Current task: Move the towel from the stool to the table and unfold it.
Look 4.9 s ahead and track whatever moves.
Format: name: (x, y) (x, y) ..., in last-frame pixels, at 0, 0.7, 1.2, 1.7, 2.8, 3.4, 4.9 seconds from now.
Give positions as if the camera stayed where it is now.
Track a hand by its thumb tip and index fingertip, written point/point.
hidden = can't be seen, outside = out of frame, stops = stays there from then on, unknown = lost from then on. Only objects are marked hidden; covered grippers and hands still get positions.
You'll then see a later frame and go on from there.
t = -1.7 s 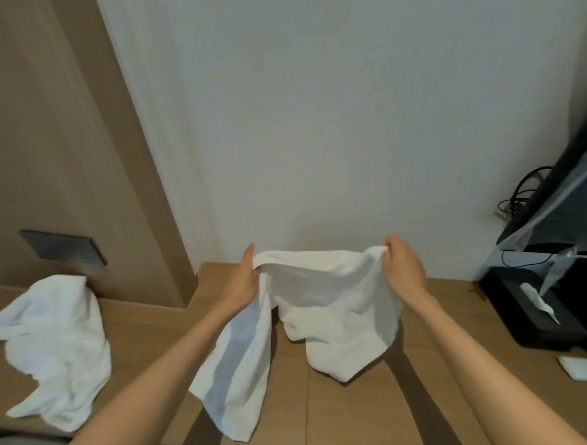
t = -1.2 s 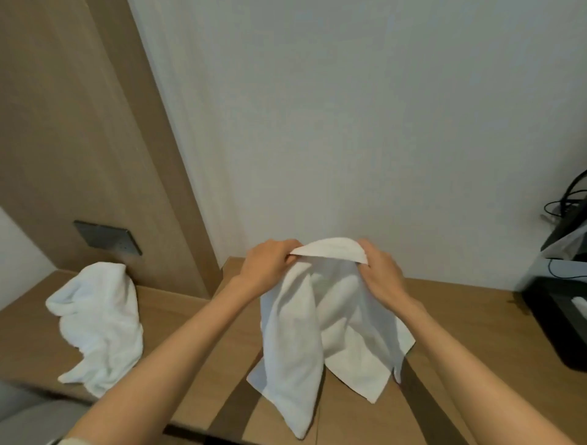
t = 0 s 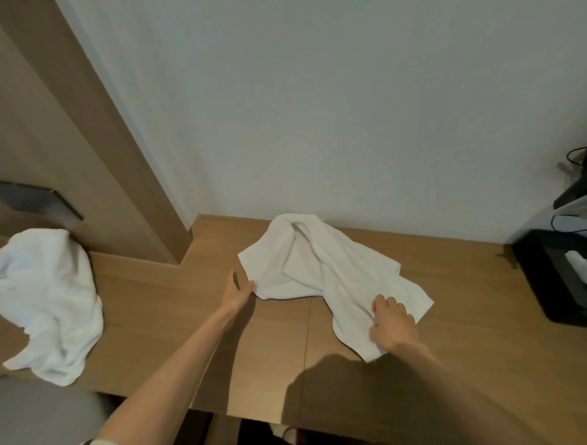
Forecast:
white towel: (330, 271) (338, 264) (299, 285) (303, 332) (296, 303) (322, 314) (328, 319)
left hand: (253, 280)/(231, 270) (232, 222)/(236, 224) (137, 48)/(154, 70) (188, 229)/(187, 225) (243, 241)/(236, 225) (224, 258)/(210, 250) (206, 266)/(198, 250)
right hand: (376, 321)/(373, 306) (425, 228)/(414, 226) (571, 79)/(565, 45) (405, 211)/(401, 195) (276, 263)/(282, 241) (303, 275)/(306, 253) (305, 269)/(305, 251)

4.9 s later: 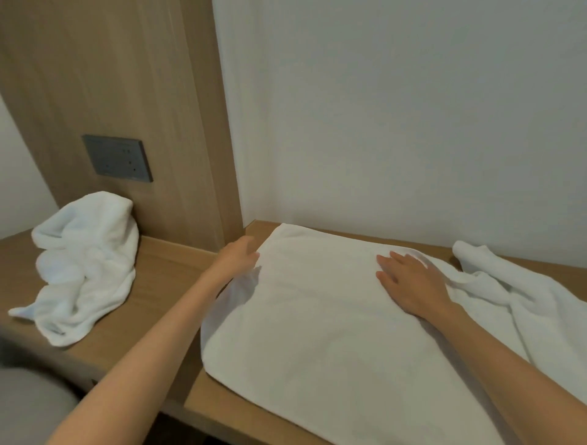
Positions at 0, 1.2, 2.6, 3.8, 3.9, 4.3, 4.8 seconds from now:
white towel: (413, 349) (405, 336) (408, 336) (437, 333) (443, 339) (449, 345) (447, 346)
left hand: (256, 251)/(250, 237) (187, 318)/(181, 294) (440, 284)/(420, 260) outside/(570, 294) outside outside/(585, 348) (583, 375)/(561, 340)
right hand: (380, 268)/(377, 252) (287, 304)/(284, 287) outside outside outside outside outside

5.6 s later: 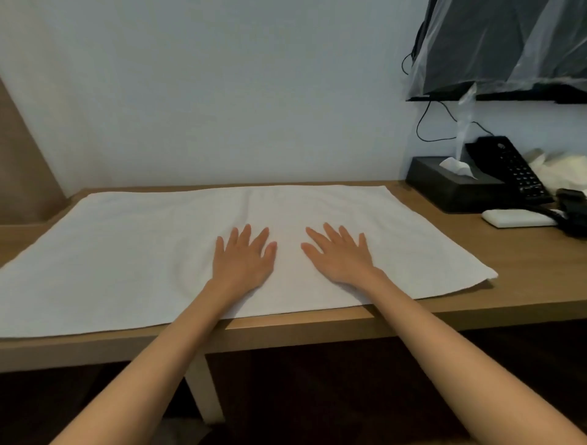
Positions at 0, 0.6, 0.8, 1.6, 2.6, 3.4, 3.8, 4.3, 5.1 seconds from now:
white towel: (238, 246) (238, 246) (238, 246) (238, 246) (238, 246) (238, 246) (238, 246) (238, 246) (213, 240)
left hand: (273, 242)/(266, 224) (271, 236)/(262, 218) (278, 213)/(270, 194) (272, 203)/(270, 192) (219, 203)/(218, 194) (141, 195)/(124, 196) (137, 200)/(123, 192) (88, 187)/(90, 176) outside
right hand: (306, 243)/(308, 226) (380, 229)/(388, 210) (320, 209)/(320, 191) (334, 192)/(339, 184) (239, 200)/(245, 190) (229, 201)/(244, 190) (230, 201)/(243, 190) (235, 198)/(241, 192) (121, 249)/(126, 240)

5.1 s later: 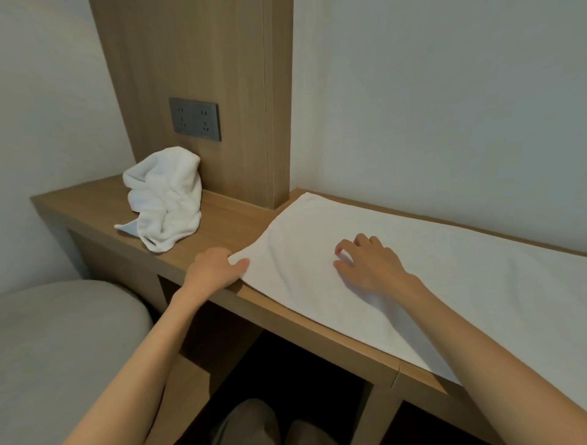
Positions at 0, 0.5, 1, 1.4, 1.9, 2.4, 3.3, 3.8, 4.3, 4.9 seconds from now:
white towel: (440, 284) (499, 305) (535, 317) (511, 316) (530, 323) (503, 319) (486, 315) (512, 239) (557, 261) outside
left hand: (247, 256)/(232, 270) (349, 193)/(340, 204) (580, 352)/(548, 353) (584, 362)/(556, 359) (577, 332)/(556, 343) (501, 224)/(490, 247) (474, 194)/(486, 204) (352, 233)/(362, 209) (327, 206)/(328, 209) (340, 6)/outside
right hand: (337, 255)/(337, 247) (411, 248)/(404, 242) outside outside outside (513, 251)/(516, 249) (484, 198)/(488, 193) outside outside unknown

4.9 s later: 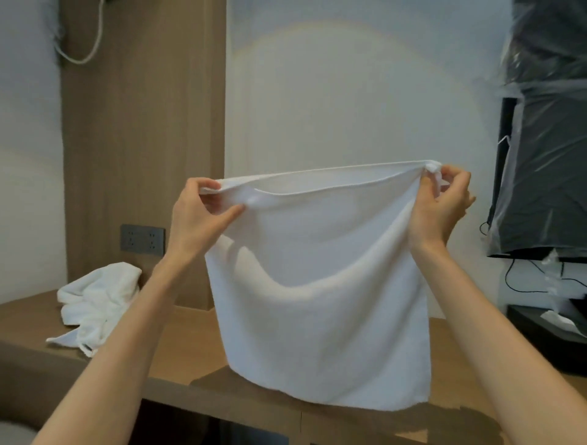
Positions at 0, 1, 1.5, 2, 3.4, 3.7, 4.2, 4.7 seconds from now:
white towel: (326, 289) (341, 372) (311, 340) (317, 398) (330, 347) stops
left hand: (238, 204)/(220, 188) (250, 288)/(245, 300) (189, 211)/(216, 224) (234, 283)/(228, 293) (281, 291)/(273, 292) (314, 304)/(315, 297) (298, 307)/(290, 299) (324, 322)/(314, 309)
right hand: (431, 171)/(434, 172) (418, 249)/(418, 249) (424, 220)/(423, 226) (401, 291)/(404, 298) (387, 304)/(393, 300) (342, 305)/(343, 300) (363, 313)/(372, 308) (335, 324)/(340, 315)

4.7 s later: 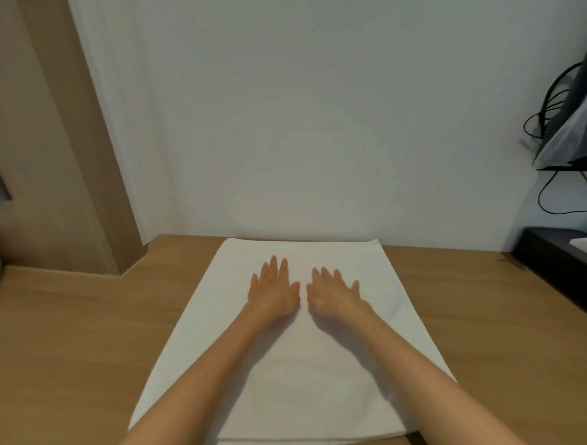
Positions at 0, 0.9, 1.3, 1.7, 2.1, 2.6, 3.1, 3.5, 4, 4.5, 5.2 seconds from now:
white towel: (301, 317) (301, 317) (301, 317) (297, 319) (299, 321) (300, 327) (298, 328) (299, 336) (299, 336) (299, 336) (301, 330)
left hand: (295, 278)/(281, 258) (317, 324)/(305, 296) (307, 324)/(297, 296) (307, 325)/(297, 298) (307, 325)/(298, 299) (307, 325)/(298, 298) (229, 317)/(224, 295) (221, 317)/(215, 297) (252, 319)/(247, 295) (195, 319)/(193, 316) (194, 300)/(189, 315)
right hand: (311, 282)/(316, 264) (329, 335)/(334, 304) (377, 352)/(368, 321) outside/(446, 412) (468, 411)/(451, 415) (452, 411)/(437, 394) (476, 425)/(441, 408) (442, 380)/(429, 373) (346, 332)/(353, 304) (385, 321)/(386, 304) (396, 307)/(403, 314)

